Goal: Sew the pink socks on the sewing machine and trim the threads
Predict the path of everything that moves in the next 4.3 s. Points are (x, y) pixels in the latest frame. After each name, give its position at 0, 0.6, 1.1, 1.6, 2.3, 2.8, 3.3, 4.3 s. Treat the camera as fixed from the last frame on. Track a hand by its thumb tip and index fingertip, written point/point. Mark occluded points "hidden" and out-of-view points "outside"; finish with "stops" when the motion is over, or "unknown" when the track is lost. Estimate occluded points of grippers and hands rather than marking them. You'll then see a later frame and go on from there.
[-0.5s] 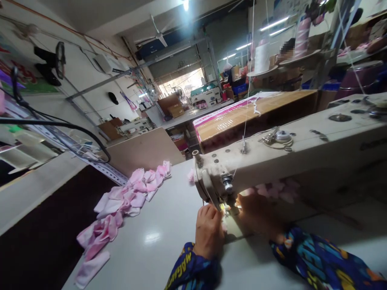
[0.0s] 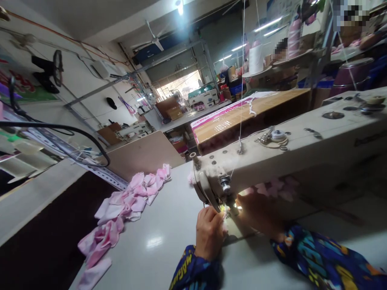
left hand: (215, 216)/(226, 216) (217, 221)/(226, 223) (217, 217)/(223, 218) (216, 214)/(220, 209) (218, 215)/(228, 216) (218, 220)/(228, 226) (220, 221)/(231, 217) (223, 226)/(227, 225)

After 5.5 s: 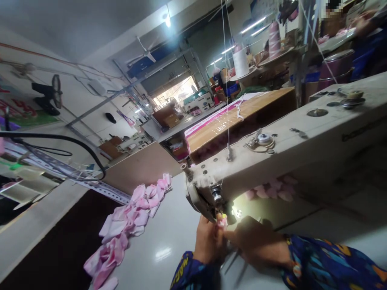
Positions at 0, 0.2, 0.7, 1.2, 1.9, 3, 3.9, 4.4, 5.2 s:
pink sock fabric: (222, 222) (223, 222) (223, 220) (224, 220) (219, 219) (221, 220) (214, 217) (216, 214) (210, 227)
metal thread snips: (229, 261) (234, 243) hidden hidden hidden hidden hidden hidden (245, 247)
left hand: (218, 223)/(225, 218) (218, 221)/(226, 221) (219, 222)/(226, 221) (220, 222)/(229, 222) (221, 223)/(229, 224) (221, 224)/(230, 226) (220, 231)/(231, 229) (219, 230)/(230, 230) (230, 248)/(234, 238)
right hand: (242, 247)/(230, 242) (234, 247)/(233, 239) (240, 212)/(242, 218) (236, 213)/(244, 218) (235, 211)/(245, 216) (238, 214)/(245, 219) (234, 216)/(243, 217) (235, 212)/(245, 219) (259, 219)/(246, 211)

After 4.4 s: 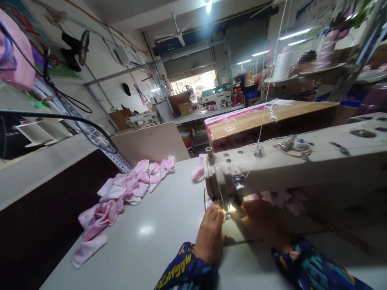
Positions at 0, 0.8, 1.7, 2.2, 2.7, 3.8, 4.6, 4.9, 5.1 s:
pink sock fabric: (214, 205) (208, 215) (208, 215) (208, 215) (208, 215) (211, 212) (221, 211) stops
small rounded pink sock piece: hidden hidden (224, 277) (232, 279) (238, 286) (234, 280) stops
metal thread snips: hidden (256, 225) (254, 250) (252, 273) (262, 274) (270, 273) hidden hidden hidden
left hand: (215, 221)/(226, 223) (225, 239)/(231, 231) (229, 272)/(235, 261) (240, 271)/(243, 279) (243, 276)/outside (213, 218)/(210, 223) (219, 220)/(222, 219) (217, 213)/(224, 214) (214, 208)/(219, 210)
right hand: (233, 209)/(241, 217) (258, 221)/(245, 210) unknown

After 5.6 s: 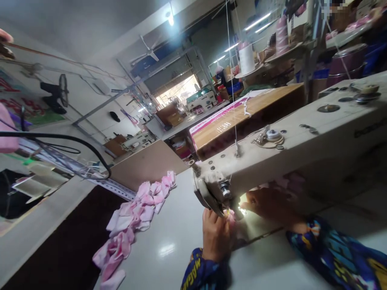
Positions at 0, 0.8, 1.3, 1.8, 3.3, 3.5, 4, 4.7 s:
left hand: (225, 216)/(231, 216) (226, 215)/(230, 214) (228, 217)/(233, 217) (229, 218)/(234, 224) stops
right hand: (243, 204)/(250, 209) (241, 207)/(244, 209) (242, 207)/(247, 210) (241, 209)/(248, 212) (239, 212)/(249, 217) (240, 213)/(250, 216) (242, 210)/(252, 214) (239, 214)/(247, 215)

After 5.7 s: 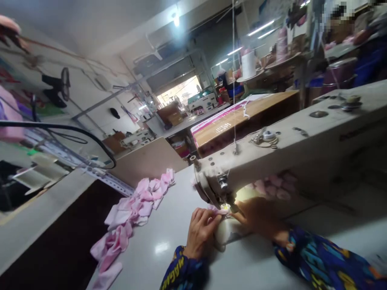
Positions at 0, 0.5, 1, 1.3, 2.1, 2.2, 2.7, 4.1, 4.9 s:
pink sock fabric: (218, 212) (218, 210) (220, 210) (223, 210) (226, 215) (227, 215) (225, 216) (218, 210) (216, 212)
metal thread snips: (233, 212) (224, 245) stops
left hand: (215, 218)/(223, 217) (212, 214)/(218, 215) (220, 217)/(226, 209) (220, 221)/(228, 217) (224, 215)/(227, 221) (225, 215)/(228, 221) (231, 220)/(232, 214) (228, 218)/(229, 217) (219, 216)/(224, 218)
right hand: (233, 213)/(240, 212) (233, 222)/(229, 219) (232, 227)/(222, 224) (232, 228)/(226, 228) (229, 229)/(227, 233) (231, 229)/(229, 235) (236, 230)/(234, 238) (238, 228)/(234, 234) (235, 220)/(225, 219)

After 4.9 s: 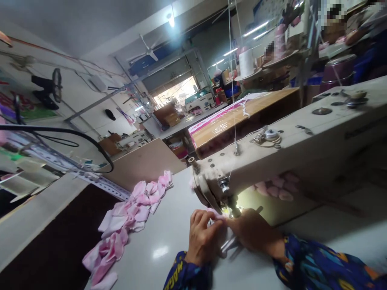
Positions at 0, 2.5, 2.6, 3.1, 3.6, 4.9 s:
pink sock fabric: (217, 216) (222, 222) (224, 216) stops
left hand: (220, 220)/(225, 222) (219, 228)/(223, 224) (215, 220)/(219, 218) (220, 219)/(223, 217) (218, 222)/(226, 220) (224, 214)/(228, 223)

